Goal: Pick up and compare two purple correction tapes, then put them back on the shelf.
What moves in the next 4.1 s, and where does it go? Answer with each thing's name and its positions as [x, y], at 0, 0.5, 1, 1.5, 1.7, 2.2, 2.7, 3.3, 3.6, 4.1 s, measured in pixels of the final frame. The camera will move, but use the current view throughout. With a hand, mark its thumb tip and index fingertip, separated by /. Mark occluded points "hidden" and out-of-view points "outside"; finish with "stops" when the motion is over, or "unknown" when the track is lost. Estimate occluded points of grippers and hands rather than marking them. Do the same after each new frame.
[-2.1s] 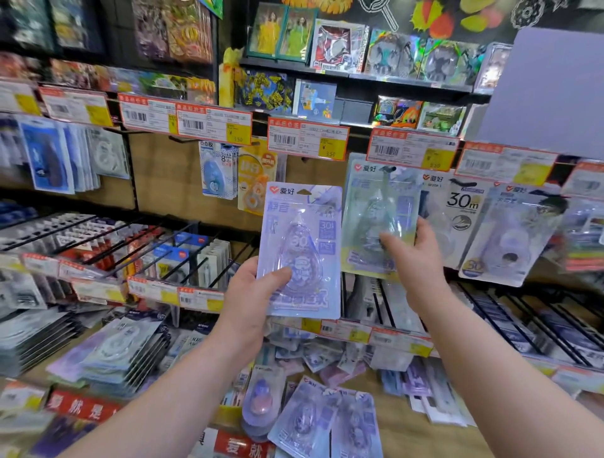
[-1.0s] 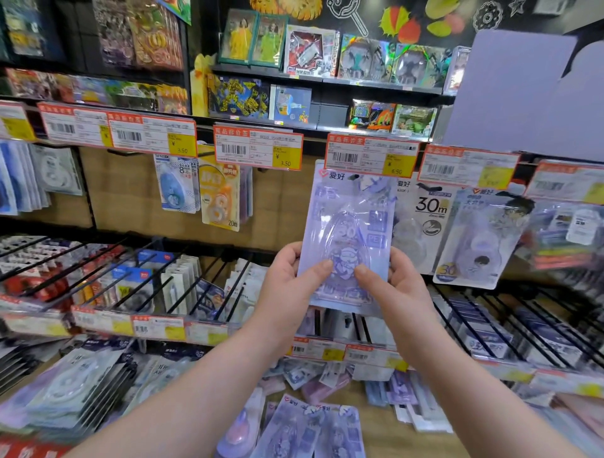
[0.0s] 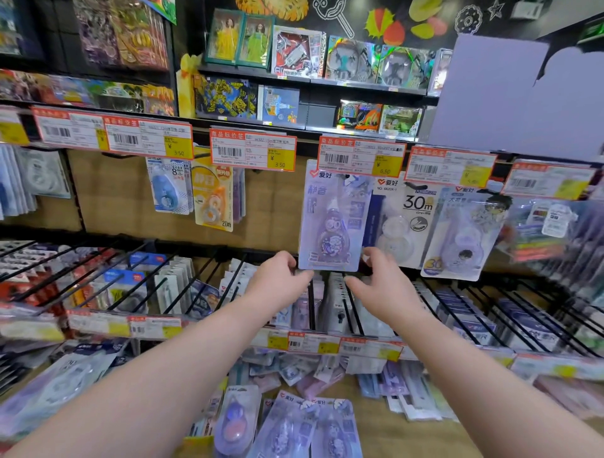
purple correction tape pack: [285, 428] [285, 428] [285, 428] [285, 428] [285, 428] [285, 428] [294, 442] [298, 447] [295, 448] [289, 433]
purple correction tape pack: [335, 431] [335, 431] [335, 431] [335, 431] [335, 431] [333, 435] [344, 435] [352, 443] [355, 437] [347, 432]
left hand: [311, 266]/[296, 264] [299, 328]/[287, 313] [277, 410]/[273, 391] outside/[274, 433] outside/[279, 436] [289, 457]/[280, 438] [300, 449]/[288, 436] [300, 452]/[270, 434] outside/[291, 450] [289, 445]/[280, 431]
right hand: [346, 273]/[358, 250] [323, 322]/[326, 294] [330, 410]/[333, 389] [347, 455]/[348, 439] [349, 457]/[348, 446] [348, 456]/[355, 449] [350, 453]/[349, 450] [358, 456]/[354, 452] [367, 450]/[361, 442] [358, 450]/[350, 444]

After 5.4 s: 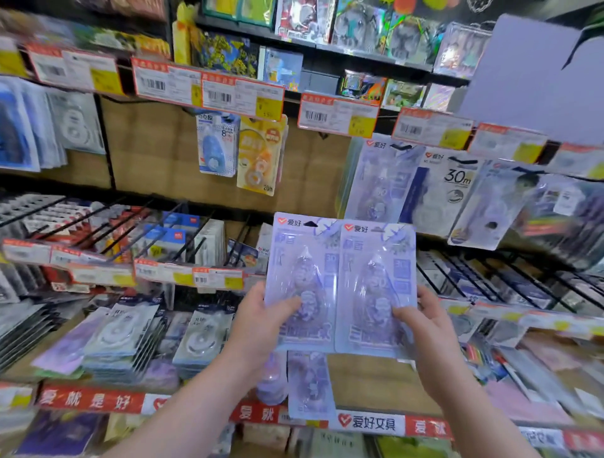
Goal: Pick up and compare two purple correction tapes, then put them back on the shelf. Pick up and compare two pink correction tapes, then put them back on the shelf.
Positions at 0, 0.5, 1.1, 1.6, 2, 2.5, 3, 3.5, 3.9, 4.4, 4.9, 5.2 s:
purple correction tape pack: [303, 281] [321, 234] [313, 224] [371, 215] [395, 201] [388, 192] [377, 186] stops
purple correction tape pack: [377, 288] [405, 208] [392, 196] [414, 147] hidden hidden hidden hidden hidden hidden hidden hidden
left hand: [299, 298]/[297, 286] [318, 249]/[318, 241] [311, 237]/[309, 228] [365, 230]/[361, 215] [388, 217]/[383, 207] [380, 208]/[376, 201] [366, 200]/[353, 202] [341, 244]/[330, 233] [319, 287]/[314, 273] [246, 381]/[249, 356] [245, 402]/[240, 387] [256, 392]/[248, 375]
right hand: [384, 310]/[386, 288] [410, 229]/[414, 208] [398, 210]/[402, 192] [386, 234]/[382, 220] [403, 228]/[405, 210] [394, 214]/[395, 203] [381, 206]/[384, 202] [388, 248]/[399, 227] [355, 283]/[357, 263] [322, 384]/[325, 363] [323, 397]/[327, 383] [324, 399]/[328, 388]

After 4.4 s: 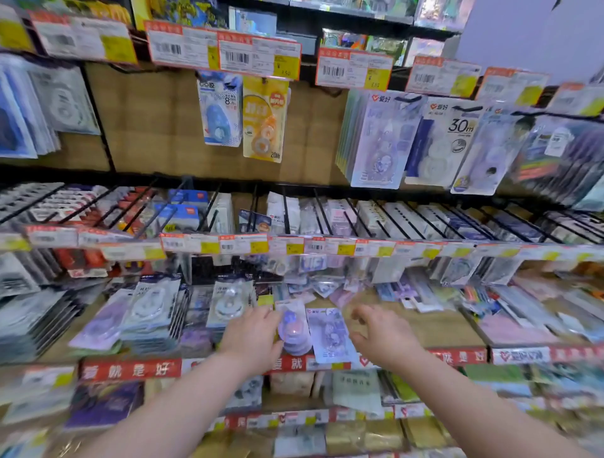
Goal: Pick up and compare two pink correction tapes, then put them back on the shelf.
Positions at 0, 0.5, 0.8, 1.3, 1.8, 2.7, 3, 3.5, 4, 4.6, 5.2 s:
purple correction tape pack: [331, 335] [331, 335] [331, 335] [329, 335] [327, 333] [343, 327] [346, 326] [352, 287] [388, 191] [400, 154] [390, 148]
pink correction tape pack: [293, 324] [293, 324] [293, 324] [292, 320] [292, 324] [294, 327] [292, 325] [288, 287] [307, 218] [325, 170] [327, 147]
left hand: [282, 332]/[280, 312] [280, 352]/[272, 341] [286, 345]/[275, 333] [292, 332]/[278, 331] [294, 323]/[272, 325] [297, 336]/[286, 329] [294, 338]/[288, 327] [290, 303]/[288, 290] [316, 235]/[309, 222] [332, 183]/[327, 170] [327, 162]/[327, 146]
right hand: [350, 327]/[350, 310] [348, 341]/[348, 330] [347, 344]/[347, 336] [340, 348]/[347, 339] [332, 340]/[336, 342] [352, 341]/[350, 334] [355, 342]/[353, 333] [363, 307]/[360, 294] [396, 209]/[397, 194] [409, 167]/[410, 156] [402, 156]/[399, 155]

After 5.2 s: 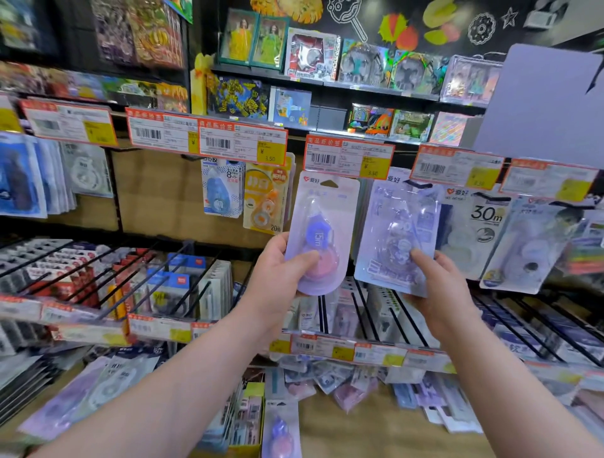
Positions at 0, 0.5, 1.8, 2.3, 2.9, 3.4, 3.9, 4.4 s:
pink correction tape pack: [281, 432] [281, 432] [281, 432] [281, 432] [281, 432] [281, 433] [332, 440] [332, 441]
left hand: [318, 252]/[317, 236] [327, 247]/[326, 235] [297, 374]/[294, 348] outside outside/[237, 457] outside outside/[266, 456] [289, 446]/[269, 437]
right hand: [412, 247]/[408, 246] [413, 274]/[426, 259] [336, 380]/[339, 357] outside/[315, 434] outside/[297, 450] [273, 446]/[293, 441] outside outside/[344, 455]

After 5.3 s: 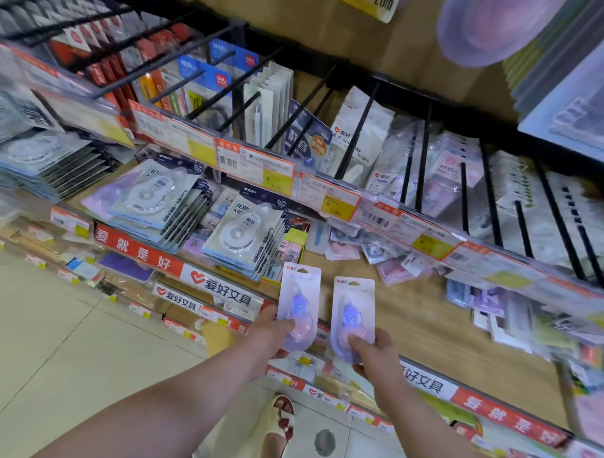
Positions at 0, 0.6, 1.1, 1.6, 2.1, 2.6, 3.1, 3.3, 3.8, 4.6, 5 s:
pink correction tape pack: [352, 318] [320, 332] [298, 312] [510, 106] outside outside hidden hidden hidden hidden hidden
pink correction tape pack: [298, 306] [267, 314] [232, 276] [311, 134] [336, 35] outside outside outside outside outside outside
left hand: [292, 320]/[292, 312] [266, 339]/[272, 327] [220, 302]/[228, 292] [283, 179]/[301, 157] [307, 81]/[326, 51] [400, 41]/[423, 13] [506, 30]/outside [524, 14]/outside outside [373, 129]/[375, 78] [238, 230]/[246, 184]
right hand: [350, 339]/[355, 331] [314, 356]/[326, 341] [297, 336]/[310, 316] [452, 175]/[474, 154] [568, 6]/outside outside/[533, 19] [563, 18]/outside [582, 9]/outside outside [424, 149]/[434, 122] [264, 237]/[279, 193]

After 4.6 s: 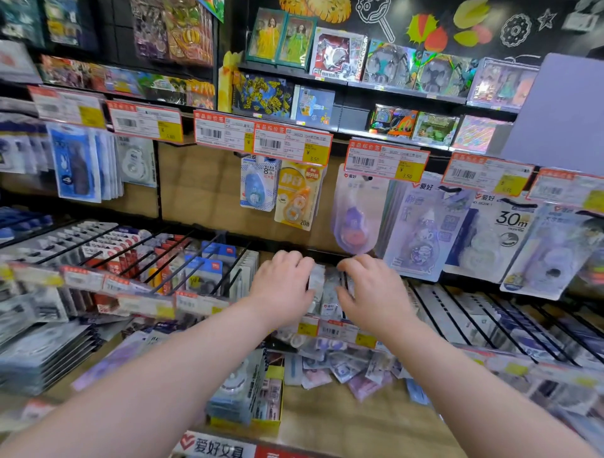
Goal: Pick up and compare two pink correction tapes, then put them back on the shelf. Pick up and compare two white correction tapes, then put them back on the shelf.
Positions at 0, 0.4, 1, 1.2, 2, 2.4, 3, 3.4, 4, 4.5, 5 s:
white correction tape pack: [156, 356] [156, 356] [156, 356] [156, 356] [160, 356] [153, 360] [120, 372] [94, 385] [109, 299] [137, 193] [146, 184]
white correction tape pack: [236, 380] [236, 380] [236, 380] [236, 380] [236, 372] [237, 376] [207, 389] [161, 404] [172, 315] [211, 287] [219, 286]
left hand: [316, 284]/[310, 261] [256, 352]/[256, 324] outside/[144, 436] outside/[134, 428] [162, 354]/[146, 339] [154, 358]/[132, 350] [110, 381]/[115, 368] [76, 401]/[83, 386] [88, 313]/[100, 299] [130, 208]/[129, 198] [140, 188]/[136, 184]
right hand: [340, 289]/[341, 276] [275, 350]/[276, 325] [220, 442]/[227, 419] [221, 432]/[227, 408] [229, 371]/[259, 348] [236, 379]/[264, 358] [185, 397]/[225, 391] [128, 422]/[185, 407] [162, 338]/[170, 326] [201, 303]/[216, 289] [209, 302]/[224, 291]

